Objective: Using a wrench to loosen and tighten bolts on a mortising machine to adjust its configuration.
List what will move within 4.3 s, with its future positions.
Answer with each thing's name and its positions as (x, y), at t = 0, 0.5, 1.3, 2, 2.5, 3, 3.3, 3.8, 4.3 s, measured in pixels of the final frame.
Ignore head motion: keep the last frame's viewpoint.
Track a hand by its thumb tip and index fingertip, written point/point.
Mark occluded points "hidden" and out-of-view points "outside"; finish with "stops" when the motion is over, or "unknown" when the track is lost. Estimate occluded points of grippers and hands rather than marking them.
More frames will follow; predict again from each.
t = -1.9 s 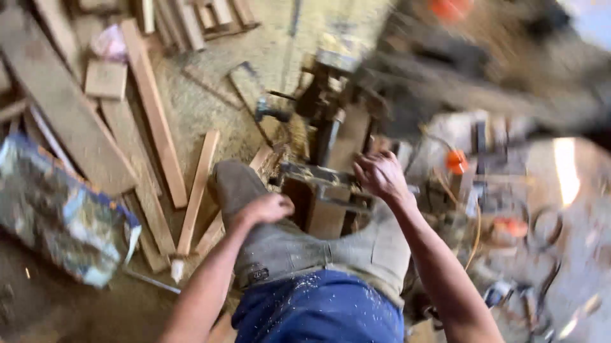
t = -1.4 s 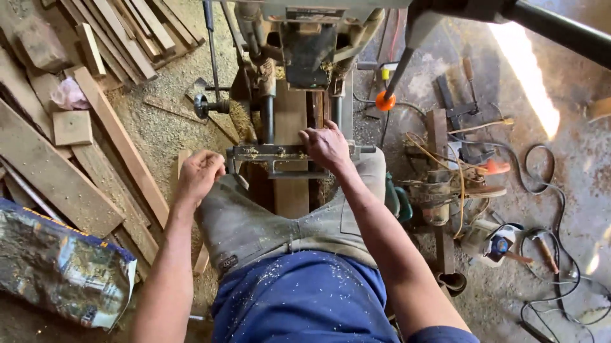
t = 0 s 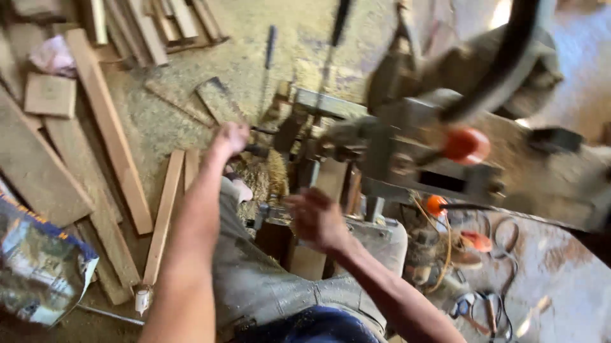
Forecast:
small metal handwheel knob: (239, 149) (248, 153) (244, 150) (242, 154) (244, 147) (240, 150) (251, 153) (248, 153) (242, 148)
left hand: (241, 134)/(243, 142) (253, 143)/(251, 135) (245, 139)/(245, 149) (245, 150)/(245, 136) (246, 133)/(248, 141) (240, 139)/(245, 132) (251, 136)/(253, 142) (248, 145)/(250, 138) (242, 133)/(244, 135)
right hand: (292, 210)/(287, 210) (258, 126)/(255, 96) (236, 126)/(241, 107) (253, 128)/(251, 109) (250, 132)/(253, 111) (253, 127)/(254, 111) (244, 115)/(254, 117) (250, 127)/(254, 113) (244, 121)/(248, 110)

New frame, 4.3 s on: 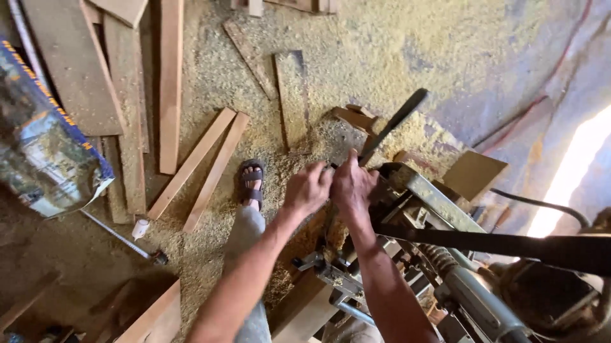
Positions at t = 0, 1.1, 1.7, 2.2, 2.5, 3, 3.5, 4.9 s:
thin metal lever with black grip: (392, 125) (390, 126) (390, 125) (390, 124) (393, 126) (394, 121) (420, 174) hidden
small metal handwheel knob: (323, 185) (323, 186) (322, 188) (323, 185) (324, 186) (328, 194) (335, 207) hidden
left hand: (331, 173)/(328, 169) (329, 172)/(327, 175) (321, 179)/(331, 168) (330, 167)/(327, 173) (334, 174)/(330, 173) (394, 135)/(390, 136) (403, 179)/(390, 182) (477, 125)/(451, 117)
right hand: (340, 165)/(346, 149) (342, 172)/(350, 151) (342, 172)/(350, 152) (342, 173)/(348, 156) (340, 170)/(349, 153) (345, 161)/(339, 176) (315, 275)/(318, 252) (316, 286)/(322, 268)

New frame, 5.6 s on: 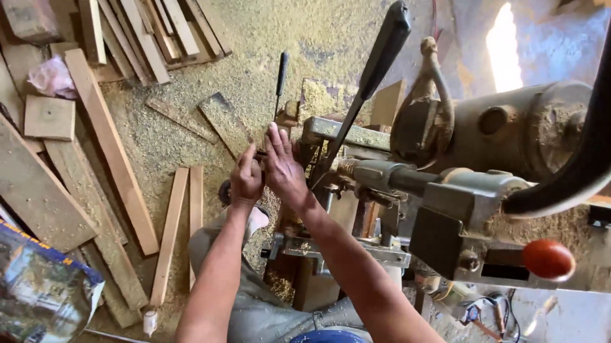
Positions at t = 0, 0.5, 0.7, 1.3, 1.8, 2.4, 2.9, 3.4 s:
thin metal lever with black grip: (280, 88) (280, 88) (280, 88) (280, 88) (283, 99) (277, 239) (255, 228) (260, 213)
left hand: (254, 160)/(257, 142) (253, 168)/(251, 148) (250, 173)/(253, 165) (251, 157)/(255, 151) (279, 48)/(301, 65) (282, 231)/(270, 229) (254, 249)/(241, 229) (262, 223)/(257, 219)
right hand: (267, 161)/(266, 138) (273, 160)/(263, 137) (273, 159)/(263, 133) (274, 165)/(259, 130) (288, 258)/(271, 237) (285, 247)/(281, 235) (285, 251)/(282, 241) (287, 251)/(284, 241)

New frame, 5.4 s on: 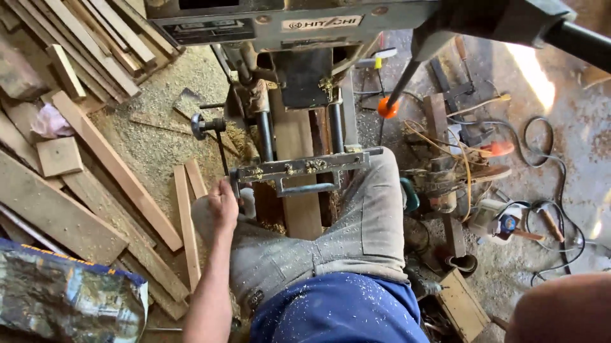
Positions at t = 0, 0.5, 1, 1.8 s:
left hand: (227, 176)/(236, 185) (230, 174)/(239, 181) (228, 177)/(232, 181) (224, 73)/(210, 76)

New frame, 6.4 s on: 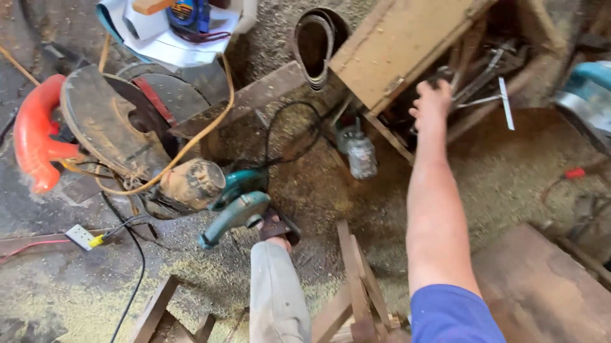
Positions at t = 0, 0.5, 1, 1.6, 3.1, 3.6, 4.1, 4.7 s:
long dark steel wrench: (443, 76) (439, 101) (446, 129) outside outside outside outside outside
dark open-ended wrench: hidden hidden (469, 146) outside outside outside outside outside
right hand: (421, 79)/(440, 79) (418, 100)/(425, 97) (432, 137)/(438, 136) outside outside outside outside outside

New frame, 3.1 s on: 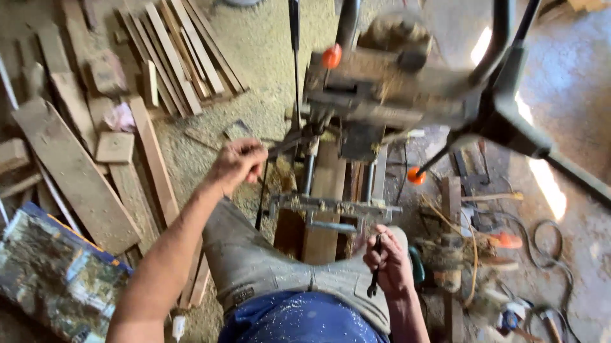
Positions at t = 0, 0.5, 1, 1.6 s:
dark open-ended wrench: (375, 267) (405, 274) (418, 265) (383, 237)
right hand: (384, 235)/(377, 226) (416, 249)/(412, 241) (429, 243)/(424, 234) (391, 209)/(385, 202)

